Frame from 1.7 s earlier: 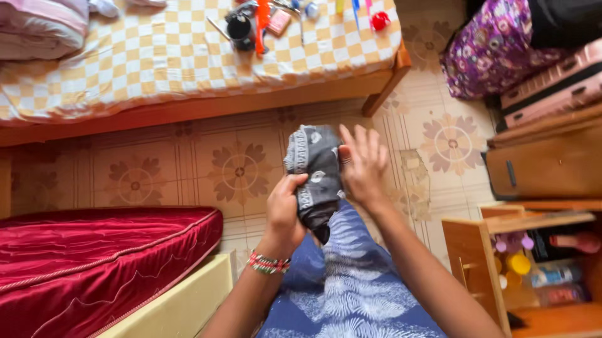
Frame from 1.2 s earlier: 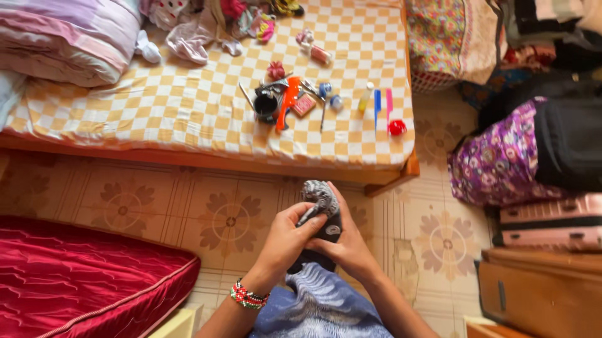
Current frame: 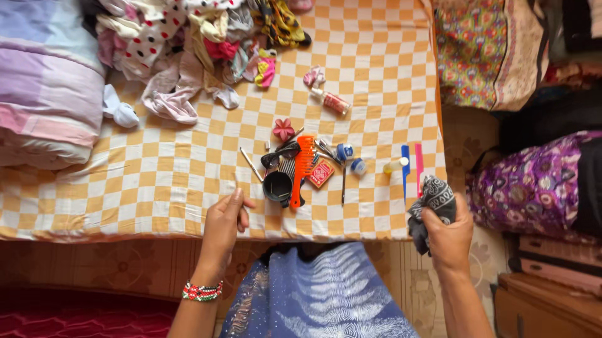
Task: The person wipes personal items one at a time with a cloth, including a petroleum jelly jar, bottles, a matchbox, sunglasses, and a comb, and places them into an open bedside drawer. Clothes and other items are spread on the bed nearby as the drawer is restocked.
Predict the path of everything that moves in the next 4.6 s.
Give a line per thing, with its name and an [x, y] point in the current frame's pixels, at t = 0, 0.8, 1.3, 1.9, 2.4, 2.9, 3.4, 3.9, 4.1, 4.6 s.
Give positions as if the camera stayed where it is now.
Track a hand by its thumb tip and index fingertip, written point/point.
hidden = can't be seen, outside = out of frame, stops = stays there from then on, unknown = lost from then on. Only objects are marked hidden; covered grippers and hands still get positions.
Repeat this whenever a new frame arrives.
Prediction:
black patterned bandana cloth: [432, 208] [344, 158] [349, 177] [329, 190] [303, 193] [363, 184] [421, 184] [387, 249] [399, 292] outside
blue-lidded petroleum jelly jar: [344, 151] [338, 157] [332, 151] [292, 189] [279, 213] [228, 206] [175, 203] [242, 238] [270, 280] outside
left hand: [238, 190]/[254, 208] [250, 203]/[255, 200] [296, 180]/[291, 170] [301, 216]/[299, 176] [290, 230]/[294, 187] [215, 211]/[249, 160] [168, 187]/[184, 171] [264, 234]/[280, 193] [285, 263]/[303, 234] outside
right hand: [422, 209]/[429, 199] [329, 166]/[351, 145] [344, 152]/[336, 160] [333, 203]/[326, 168] [314, 207]/[288, 192] [362, 181]/[369, 156] [420, 177]/[439, 150] [389, 244]/[408, 215] [407, 289]/[445, 261] outside

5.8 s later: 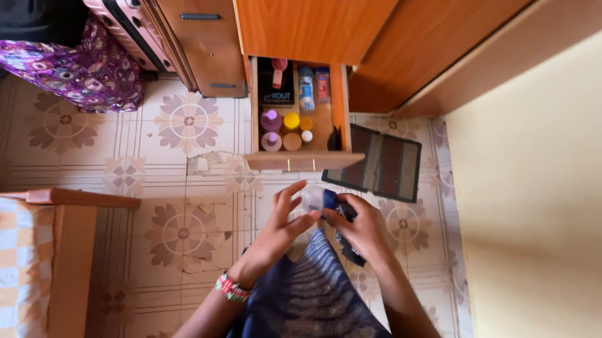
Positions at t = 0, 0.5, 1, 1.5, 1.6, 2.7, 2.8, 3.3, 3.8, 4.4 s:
black patterned bandana cloth: [350, 235] [346, 136] [334, 156] [334, 156] [335, 153] [148, 273] [118, 284] outside outside outside
blue-lidded petroleum jelly jar: [320, 200] [331, 118] [322, 138] [321, 138] [322, 136] [315, 124] stops
left hand: [312, 214]/[306, 185] [247, 169]/[251, 165] [269, 149]/[273, 146] [275, 161]/[280, 159] [277, 162]/[282, 160] outside outside outside outside outside
right hand: [329, 215]/[336, 203] [333, 122]/[344, 122] [318, 138]/[328, 136] [316, 137]/[328, 135] [318, 135]/[331, 134] [128, 265]/[121, 257] [93, 278]/[91, 272] outside outside outside

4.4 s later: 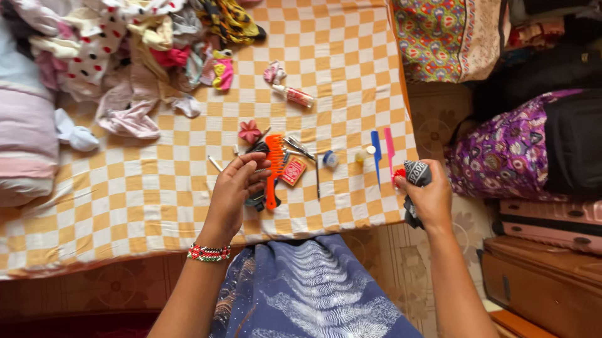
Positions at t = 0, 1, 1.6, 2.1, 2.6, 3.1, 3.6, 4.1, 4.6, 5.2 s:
black patterned bandana cloth: [416, 186] [379, 151] [384, 238] outside outside outside outside outside outside outside
slim pale yellow bottle with white cap: [364, 154] [366, 148] [343, 216] outside outside outside outside hidden hidden outside
left hand: [251, 163]/[261, 158] [266, 174]/[273, 168] [308, 222]/[306, 186] outside/[381, 331] outside outside outside outside outside outside
right hand: [397, 179]/[414, 167] [378, 157]/[381, 144] [364, 224]/[376, 211] outside outside outside outside outside outside outside

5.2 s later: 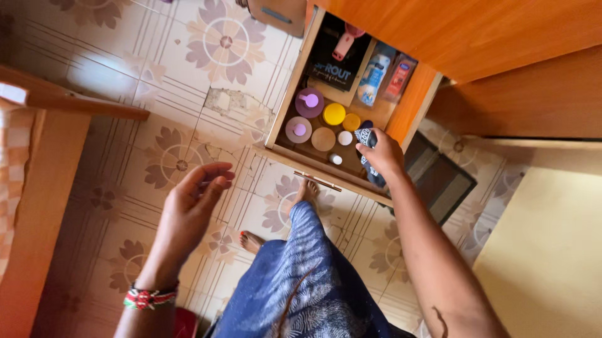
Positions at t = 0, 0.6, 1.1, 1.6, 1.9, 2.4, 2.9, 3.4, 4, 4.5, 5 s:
black patterned bandana cloth: [368, 150] [206, 249] [3, 257] outside outside outside outside outside outside outside outside
left hand: [223, 182]/[227, 170] [72, 296]/[83, 272] outside outside outside outside outside outside outside outside outside
right hand: [356, 144]/[368, 129] [179, 249]/[194, 231] outside outside outside outside outside outside outside outside outside

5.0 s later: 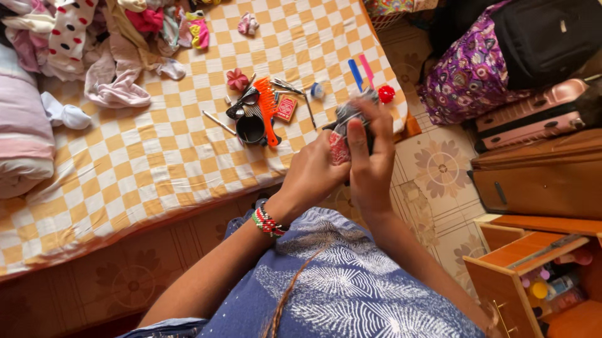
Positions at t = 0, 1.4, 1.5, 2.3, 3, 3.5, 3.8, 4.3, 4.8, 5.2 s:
black patterned bandana cloth: [357, 117] [369, 171] [372, 163] [420, 142] [422, 145] [365, 148] [352, 139] [370, 165] [362, 165] [376, 152]
red-labelled spray bottle: [339, 147] [325, 138] [328, 138] [391, 159] [356, 150] [353, 141] [401, 188] [371, 140] [357, 137] [370, 145]
left hand: [352, 160]/[333, 145] [302, 117]/[301, 102] [299, 126]/[292, 116] [377, 172]/[375, 145] [336, 181]/[340, 164] [332, 178]/[343, 160] [362, 211]/[370, 175] [351, 173]/[351, 138] [346, 166]/[331, 134] [357, 211]/[352, 122]
right hand: [350, 116]/[356, 98] [368, 146]/[334, 148] [375, 133]/[345, 131] [434, 131]/[412, 114] [455, 118]/[412, 103] [432, 129]/[361, 125] [400, 140]/[367, 138] [399, 128]/[375, 118] [393, 131]/[354, 134] [378, 123]/[357, 119]

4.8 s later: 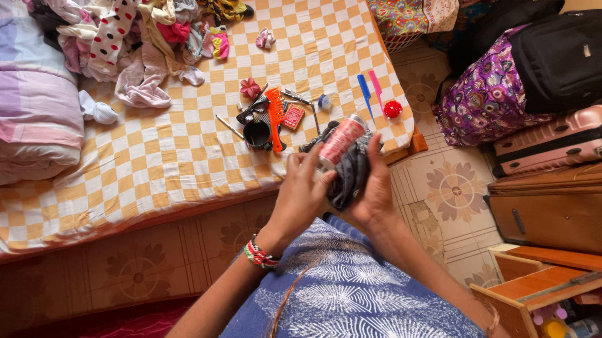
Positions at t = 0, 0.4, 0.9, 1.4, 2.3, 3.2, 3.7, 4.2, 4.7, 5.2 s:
black patterned bandana cloth: [350, 171] [365, 160] [330, 171] [384, 217] outside outside outside outside outside outside
red-labelled spray bottle: [341, 142] [356, 150] [316, 149] [376, 172] outside outside outside hidden hidden hidden
left hand: [333, 171]/[321, 139] [339, 214]/[333, 126] [323, 200]/[313, 114] [325, 194]/[318, 147] outside outside outside outside outside outside
right hand: [381, 140]/[344, 140] [366, 131]/[349, 127] [313, 168]/[305, 158] [385, 201]/[374, 198] outside outside outside outside outside outside

